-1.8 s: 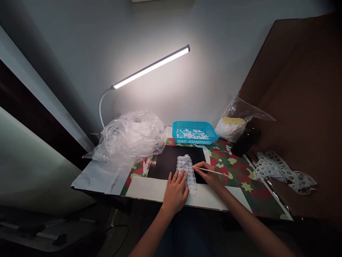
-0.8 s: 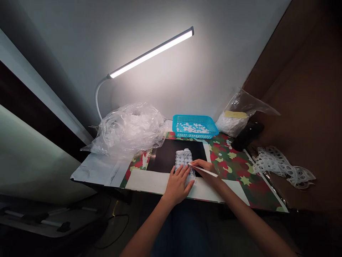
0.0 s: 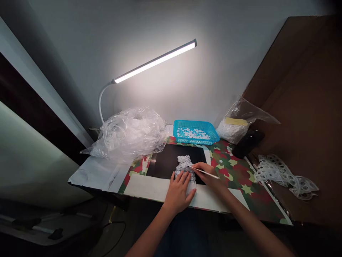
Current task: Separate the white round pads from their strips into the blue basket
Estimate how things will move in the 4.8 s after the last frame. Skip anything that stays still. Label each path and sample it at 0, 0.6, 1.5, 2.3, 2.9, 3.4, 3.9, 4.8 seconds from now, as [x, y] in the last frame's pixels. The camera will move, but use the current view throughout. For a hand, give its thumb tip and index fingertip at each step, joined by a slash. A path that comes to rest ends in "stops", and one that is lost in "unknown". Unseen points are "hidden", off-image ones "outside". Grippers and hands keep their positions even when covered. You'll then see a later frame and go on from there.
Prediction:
thin white stick tool: [205, 173] [211, 175] [210, 173] [211, 170] [207, 181] [206, 182] [204, 176] [210, 183]
right hand: [194, 168]/[193, 170] [198, 171]/[198, 172] [198, 170]/[196, 172] [198, 168]/[197, 169] [198, 176]/[194, 176] [198, 175]/[192, 176] [196, 170]/[192, 170] [199, 177]/[195, 179]

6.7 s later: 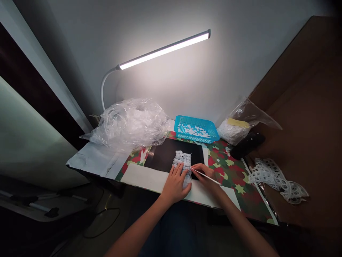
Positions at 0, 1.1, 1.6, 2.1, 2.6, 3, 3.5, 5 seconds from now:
thin white stick tool: [206, 176] [198, 175] [205, 170] [195, 175] [195, 177] [193, 179] [196, 177] [199, 166]
right hand: [194, 170]/[193, 171] [190, 168]/[185, 169] [191, 168]/[191, 169] [185, 169]/[184, 171] [185, 172]/[183, 173] [184, 171]/[181, 172] [186, 171]/[183, 172] [186, 165]/[186, 166]

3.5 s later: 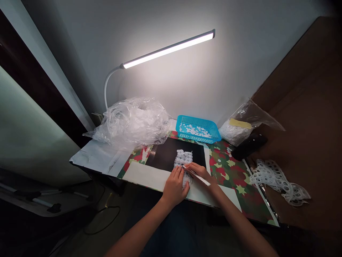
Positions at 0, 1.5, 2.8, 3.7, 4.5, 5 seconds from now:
thin white stick tool: [197, 176] [200, 166] [202, 169] [192, 174] [199, 171] [193, 178]

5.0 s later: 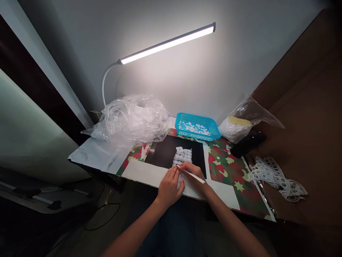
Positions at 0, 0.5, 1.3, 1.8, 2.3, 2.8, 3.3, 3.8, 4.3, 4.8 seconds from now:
thin white stick tool: [192, 175] [186, 171] [196, 176] [192, 172] [204, 175] [202, 178] [196, 175] [211, 176] stops
left hand: [182, 181]/[181, 170] [182, 182]/[181, 169] [183, 181]/[184, 169] [183, 181]/[184, 169] [191, 182]/[186, 169] [191, 181]/[187, 169] [190, 181]/[187, 169] [195, 183]/[189, 168] stops
right hand: [182, 170]/[179, 170] [180, 166]/[176, 165] [186, 170]/[182, 171] [184, 166]/[181, 165] [191, 169]/[190, 171] [192, 171]/[188, 172] [189, 167]/[185, 166] [198, 169]/[197, 170] [197, 173]/[196, 173] [196, 171]/[194, 172]

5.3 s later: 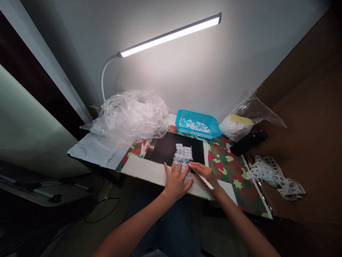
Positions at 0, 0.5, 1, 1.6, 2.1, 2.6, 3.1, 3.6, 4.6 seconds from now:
thin white stick tool: [201, 177] [208, 173] [207, 177] [205, 181] [200, 176] [210, 169] [201, 179] [199, 175] [197, 169]
right hand: [194, 170]/[189, 168] [195, 167]/[194, 167] [196, 170]/[192, 168] [197, 173]/[190, 170] [193, 168]/[187, 163] [197, 166]/[195, 164] [191, 171]/[188, 171] [189, 167]/[185, 167] [186, 164]/[185, 165]

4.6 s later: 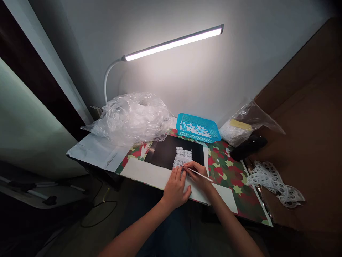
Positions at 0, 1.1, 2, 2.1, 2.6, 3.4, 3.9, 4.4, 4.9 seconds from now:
thin white stick tool: [197, 173] [192, 176] [194, 172] [194, 173] [189, 174] [196, 168] [194, 174] [194, 178] [189, 178]
left hand: [190, 186]/[186, 171] [189, 186]/[185, 171] [189, 186]/[185, 172] [189, 185]/[185, 172] [188, 186]/[186, 171] [187, 185]/[186, 171] [184, 186]/[186, 175] stops
right hand: [186, 168]/[185, 169] [185, 169]/[181, 168] [184, 168]/[183, 168] [184, 169]/[182, 169] [182, 168]/[178, 166] [184, 165]/[184, 167] [183, 170]/[182, 171] [184, 173]/[181, 174] [182, 171]/[177, 167]

